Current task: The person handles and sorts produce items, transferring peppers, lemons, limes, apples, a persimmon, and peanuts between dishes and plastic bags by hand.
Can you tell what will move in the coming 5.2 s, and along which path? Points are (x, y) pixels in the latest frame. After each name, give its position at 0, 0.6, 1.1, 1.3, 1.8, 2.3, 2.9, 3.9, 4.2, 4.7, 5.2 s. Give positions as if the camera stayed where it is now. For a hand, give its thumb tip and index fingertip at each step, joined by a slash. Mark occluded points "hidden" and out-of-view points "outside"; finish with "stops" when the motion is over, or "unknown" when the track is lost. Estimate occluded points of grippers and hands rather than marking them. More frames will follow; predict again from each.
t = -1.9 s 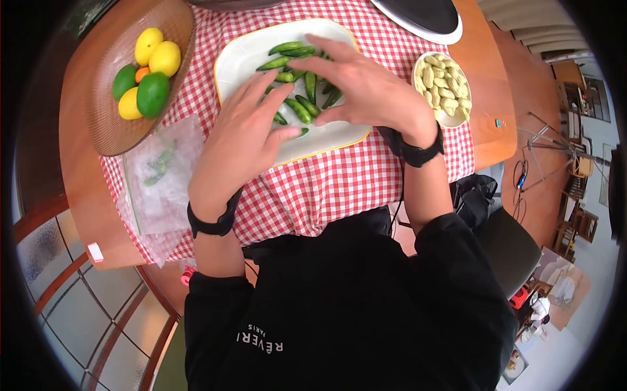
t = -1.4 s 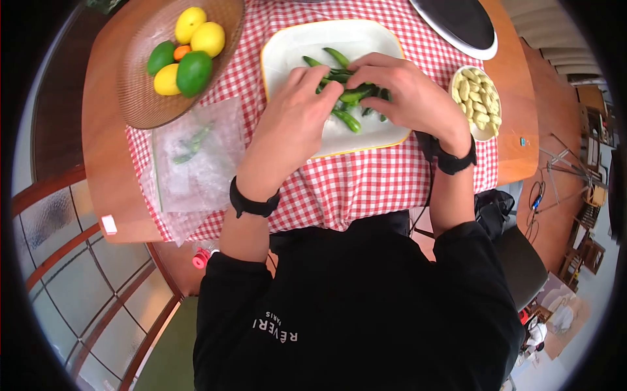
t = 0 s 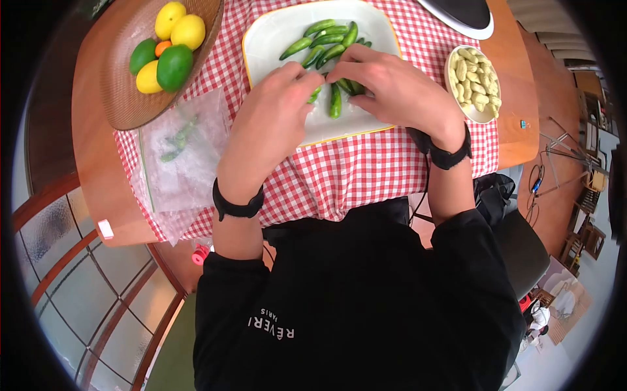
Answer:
green chili peppers: (331, 68) (330, 68) (331, 70) (334, 65) (333, 68) (337, 53) (329, 46) (350, 41) (407, 31) (361, 81) (209, 177)
clear zip-top plastic bag: (184, 152) (184, 152) (184, 152) (184, 152) (184, 152) (184, 152) (184, 152) (184, 152) (168, 166) (178, 164) (161, 178)
left hand: (308, 106)/(320, 81) (311, 89)/(315, 68) (301, 100)/(309, 83) (302, 86)/(314, 67) (310, 76)/(312, 62) (326, 74)/(322, 39) (330, 73)/(322, 27) (326, 77)/(313, 25) (238, 106)/(226, 85) (211, 189)/(189, 201) (175, 177)/(170, 167)
right hand: (355, 96)/(335, 78) (356, 86)/(354, 77) (350, 79)/(345, 64) (347, 79)/(338, 61) (337, 89)/(321, 61) (342, 62)/(330, 28) (333, 50)/(325, 20) (360, 45)/(350, 27) (411, 38)/(410, 13) (365, 92)/(358, 67) (206, 190)/(191, 178)

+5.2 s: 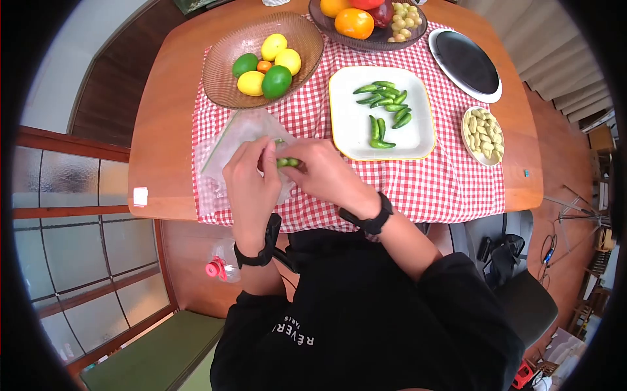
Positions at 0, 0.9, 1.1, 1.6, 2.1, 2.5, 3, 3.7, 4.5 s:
green chili peppers: (287, 162) (379, 136) (382, 128) (401, 119) (405, 116) (315, 147) (379, 100) (393, 108) (310, 137)
clear zip-top plastic bag: (245, 152) (288, 147) (286, 149) stops
left hand: (272, 144)/(269, 137) (287, 164)/(281, 155) (348, 178)/(349, 168) (321, 170)/(323, 152) (300, 160)/(298, 134) (303, 158)/(299, 130) (296, 158)/(287, 131) (293, 160)/(289, 132) (299, 156)/(293, 127)
right hand: (286, 167)/(278, 155) (389, 142)/(374, 129) (390, 134)/(380, 127) (403, 127)/(401, 110) (408, 126)/(407, 110) (320, 154)/(309, 140) (409, 114)/(397, 87) (404, 112)/(395, 102) (339, 148)/(317, 130)

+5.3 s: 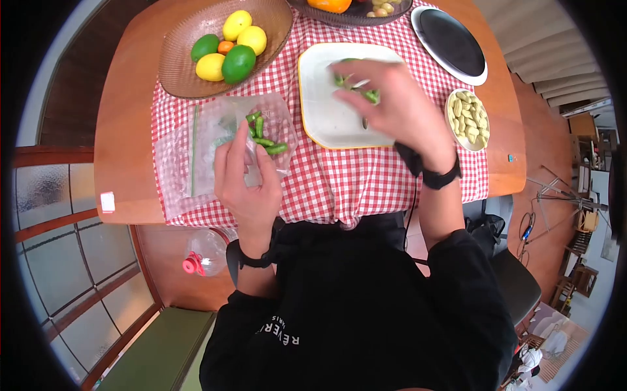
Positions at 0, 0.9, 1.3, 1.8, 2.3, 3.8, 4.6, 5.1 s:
green chili peppers: (357, 86) (376, 86) (371, 83) (267, 134) (265, 137) (347, 130) (350, 121) (340, 127)
right hand: (344, 98)/(333, 74) (381, 97)/(368, 83) (378, 92)/(367, 75) (302, 132)/(260, 102) (356, 71)/(351, 52) (359, 127)/(358, 125) (358, 123)/(347, 116) (360, 132)/(356, 124)

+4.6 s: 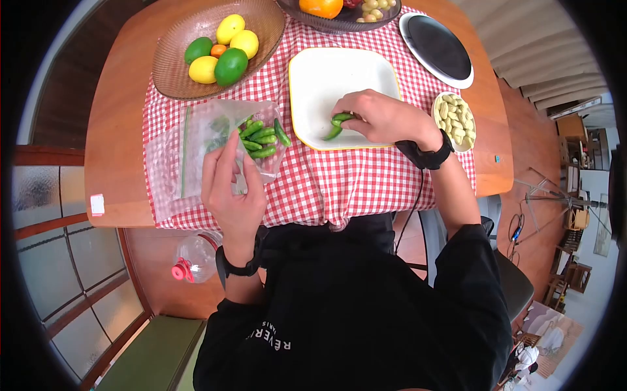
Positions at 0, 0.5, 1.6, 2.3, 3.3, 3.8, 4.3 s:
green chili peppers: (339, 122) (329, 128) (255, 139) (254, 140) (254, 140) (211, 133) (181, 139)
clear zip-top plastic bag: (230, 148) (233, 146) (228, 150) (231, 150) (230, 147) (202, 131) (168, 116)
left hand: (244, 160)/(236, 131) (245, 160)/(239, 130) (238, 160)/(230, 132) (237, 160)/(230, 130) (289, 189)/(291, 166) (169, 169)/(164, 166) (119, 146)/(114, 141)
right hand: (346, 125)/(336, 118) (349, 133)/(344, 126) (300, 142)/(289, 137) (313, 174)/(303, 170) (281, 115)/(289, 99) (234, 74)/(234, 79) (333, 52)/(315, 30)

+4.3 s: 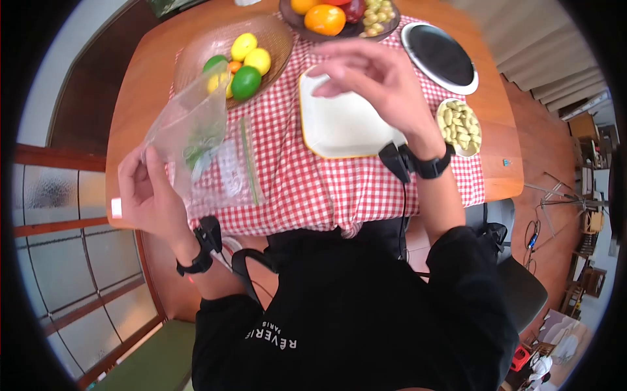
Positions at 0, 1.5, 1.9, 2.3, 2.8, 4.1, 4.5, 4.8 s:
green chili peppers: (203, 147) (500, 94) (492, 66) (466, 59) (455, 56) (447, 56) stops
clear zip-top plastic bag: (191, 127) (486, 75) (482, 66) (480, 51) (476, 35) (482, 29) (488, 25) (498, 32)
left hand: (146, 151)/(141, 146) (242, 95)/(241, 80) (215, 101)/(215, 88) (216, 101)/(217, 88) (214, 100)/(214, 87) (215, 102)/(215, 88) (215, 102)/(215, 88) (221, 99)/(224, 86)
right hand: (330, 70)/(314, 51) (513, 101)/(501, 88) (510, 68)/(504, 68) (504, 37)/(500, 41) (491, 14)/(488, 13) (500, 17)/(503, 20) (511, 14)/(514, 20) (538, 46)/(527, 41)

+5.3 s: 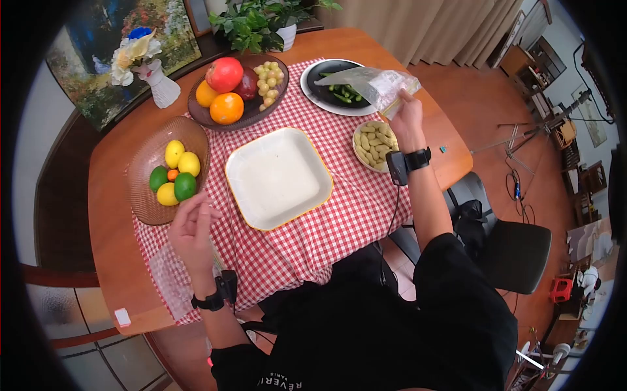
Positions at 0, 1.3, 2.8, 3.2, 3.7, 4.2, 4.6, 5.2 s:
clear zip-top plastic bag: (372, 88) (119, 258) (178, 261) stops
left hand: (204, 205)/(202, 192) (101, 286)/(74, 267) (206, 181)/(206, 167) (216, 186)/(215, 174) (201, 194)/(201, 179) (216, 184)/(217, 170) stops
right hand: (401, 88)/(390, 81) (332, 103)/(316, 99) (320, 123)/(310, 127) (338, 112)/(327, 112) (427, 148)/(422, 154) (407, 158)/(405, 151) (403, 157)/(400, 150) (415, 153)/(411, 145)

